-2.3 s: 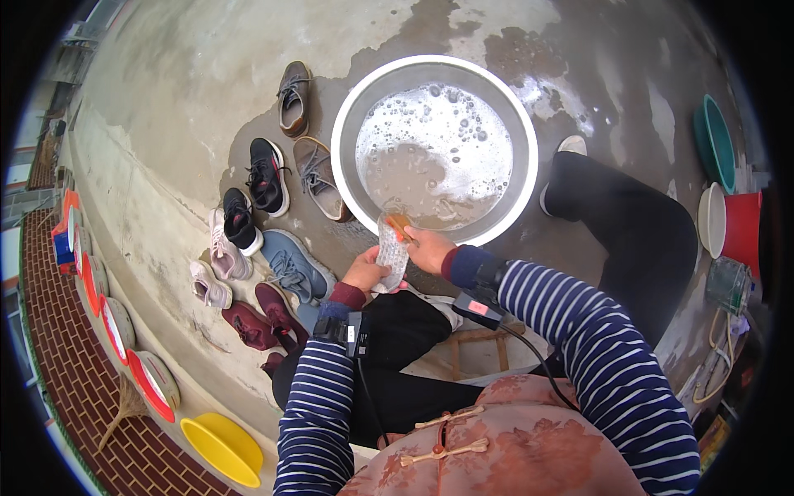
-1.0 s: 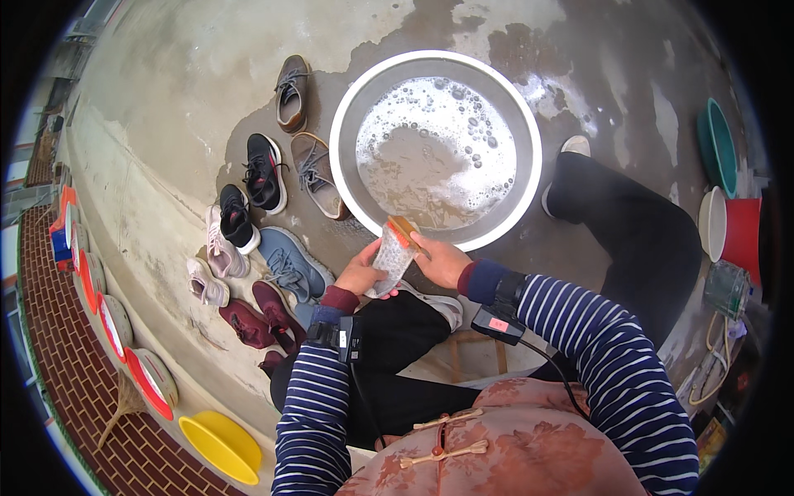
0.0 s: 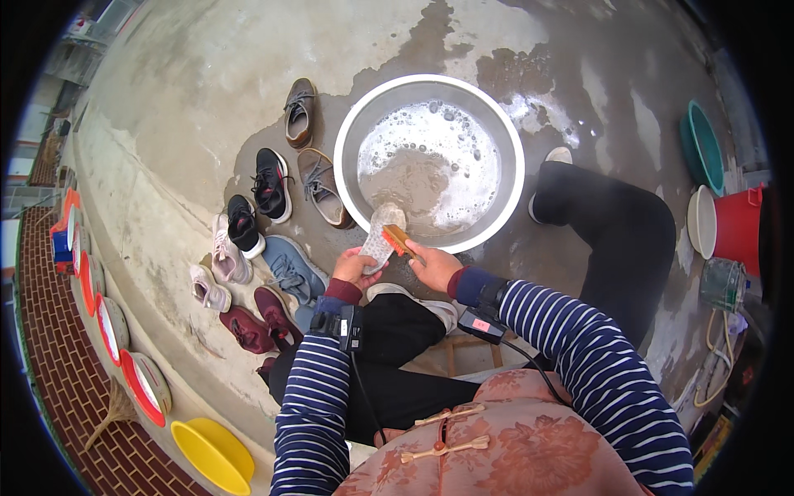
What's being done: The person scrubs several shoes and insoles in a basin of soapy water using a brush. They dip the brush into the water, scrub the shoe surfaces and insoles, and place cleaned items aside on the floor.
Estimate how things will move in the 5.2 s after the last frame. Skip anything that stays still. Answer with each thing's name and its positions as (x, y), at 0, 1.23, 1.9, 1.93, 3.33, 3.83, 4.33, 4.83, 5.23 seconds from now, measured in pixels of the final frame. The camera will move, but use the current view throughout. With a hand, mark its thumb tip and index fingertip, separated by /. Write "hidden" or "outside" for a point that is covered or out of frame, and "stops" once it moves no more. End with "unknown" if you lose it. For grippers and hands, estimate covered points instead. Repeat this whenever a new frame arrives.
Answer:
wooden scrub brush with orange bristles: (398, 242) (366, 252) (452, 190) (453, 194) (441, 213) (386, 245) (363, 253) (414, 236) (390, 230)
gray textured insole: (381, 237) (379, 232) (392, 240) (391, 240) (383, 243) (380, 242) (376, 236) (372, 240) (365, 246)
left hand: (374, 257)/(370, 244) (342, 231)/(364, 227) (361, 240)/(376, 239) (362, 242)/(375, 240) (351, 246)/(360, 237) (348, 240)/(369, 232) (345, 241)/(364, 233) (341, 243)/(356, 243) (345, 252)/(352, 248)
right hand: (411, 263)/(409, 242) (385, 275)/(382, 248) (441, 208)/(445, 193) (443, 207)/(446, 194) (434, 224)/(434, 218) (391, 275)/(388, 248) (382, 274)/(377, 247) (421, 243)/(417, 233) (403, 241)/(401, 225)

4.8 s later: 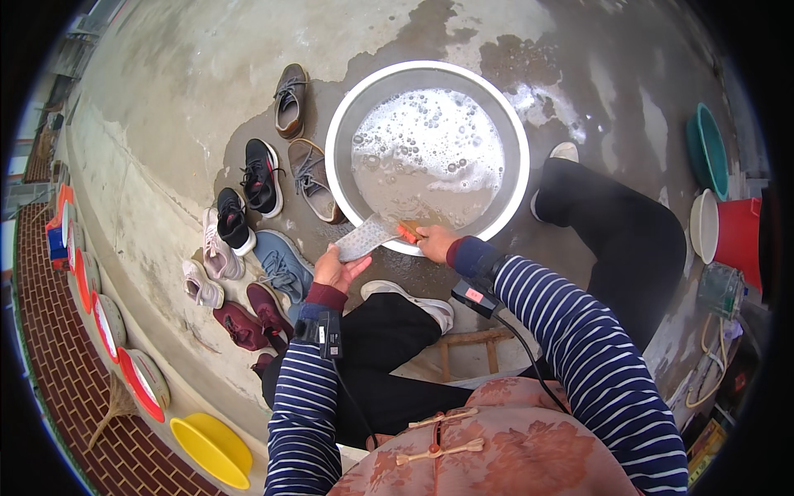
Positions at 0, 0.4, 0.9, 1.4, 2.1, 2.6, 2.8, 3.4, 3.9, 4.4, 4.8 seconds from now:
wooden scrub brush with orange bristles: (411, 233) (385, 228) (416, 194) (361, 253) (381, 213) (408, 207) (433, 201) (473, 173) (498, 178) (501, 189) (502, 208)
gray textured insole: (366, 238) (358, 244) (361, 241) (377, 233) (363, 237) (348, 214) (359, 216) (189, 345) (312, 423) (325, 416) (331, 422)
left hand: (333, 241)/(349, 240) (337, 251)/(345, 246) (338, 252)/(346, 246) (336, 240)/(358, 238) (337, 242)/(356, 238) (341, 224)/(348, 213) (341, 229)/(348, 216) (196, 383)/(189, 363) (322, 436)/(315, 430) (340, 419)/(330, 416) (350, 407)/(336, 403)
right hand: (417, 241)/(413, 230) (398, 240)/(396, 221) (415, 204)/(414, 194) (378, 283)/(374, 255) (391, 244)/(390, 222) (415, 216)/(413, 207) (445, 211)/(440, 196) (487, 182)/(480, 167) (505, 184)/(499, 180) (510, 195)/(504, 186) (514, 219)/(508, 209)

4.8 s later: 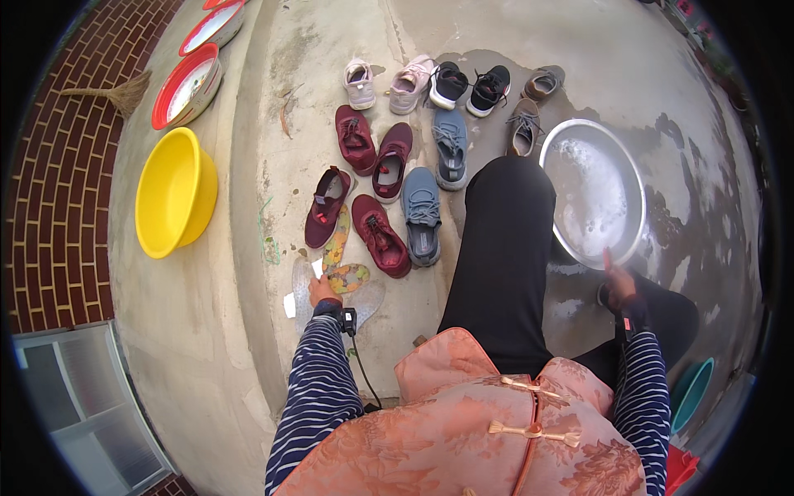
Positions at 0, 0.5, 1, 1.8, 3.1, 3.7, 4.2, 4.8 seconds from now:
wooden scrub brush with orange bristles: (608, 259) (605, 260) (604, 261) (589, 224) (657, 223) (610, 224) (552, 268) (592, 208)
colorful leaf-patterned insole: (349, 278) (349, 278) (347, 259) (325, 272) (642, 216) (615, 187) (619, 188) (609, 181)
colorful leaf-patterned insole: (336, 238) (336, 238) (336, 238) (309, 265) (624, 224) (588, 276) (567, 312) hidden
left hand: (333, 292)/(326, 278) (329, 281)/(328, 277) (327, 268)/(324, 268) (300, 278)/(298, 274) (602, 193)/(599, 190) (577, 174)/(582, 159) (586, 185)/(592, 170) (578, 185)/(580, 168)
right hand: (611, 270)/(607, 265) (608, 272)/(606, 265) (608, 272)/(606, 266) (593, 234)/(593, 230) (635, 228)/(639, 228) (604, 256)/(606, 252) (564, 291)/(563, 288) (584, 222)/(576, 219)

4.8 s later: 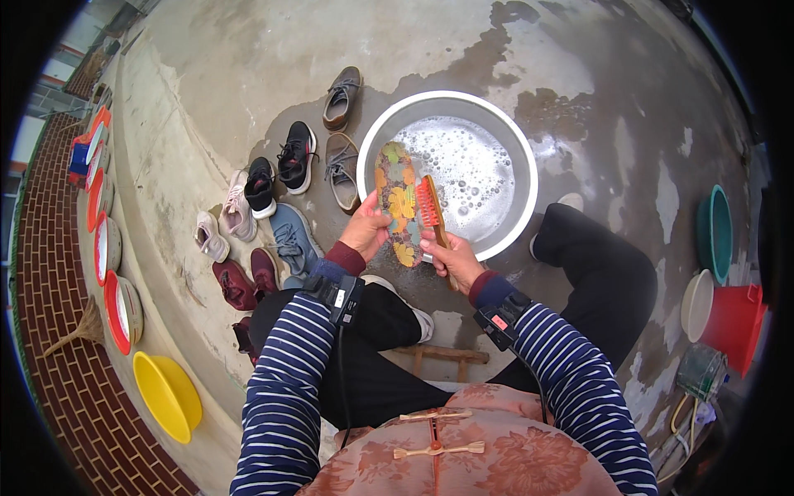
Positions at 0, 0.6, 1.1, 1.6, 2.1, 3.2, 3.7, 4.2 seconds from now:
wooden scrub brush with orange bristles: (432, 215) (431, 232) (436, 218) (410, 209) (395, 224) (464, 208) (396, 227) (376, 254)
colorful leaf-patterned insole: (398, 203) (409, 218) (408, 214) (412, 239) (404, 251) (391, 242) (386, 233) (386, 230)
left hand: (392, 215)/(391, 186) (399, 211)/(375, 177) (394, 216)/(377, 181) (406, 222)/(414, 222) (399, 233)/(406, 235) (370, 243)/(383, 243) (361, 229)/(381, 228) (351, 231)/(380, 230)
right hand: (427, 243)/(424, 238) (418, 251)/(409, 246) (425, 240)/(420, 235) (423, 244)/(428, 233) (412, 256)/(417, 237) (455, 227)/(470, 208) (412, 254)/(412, 232) (384, 280)/(384, 255)

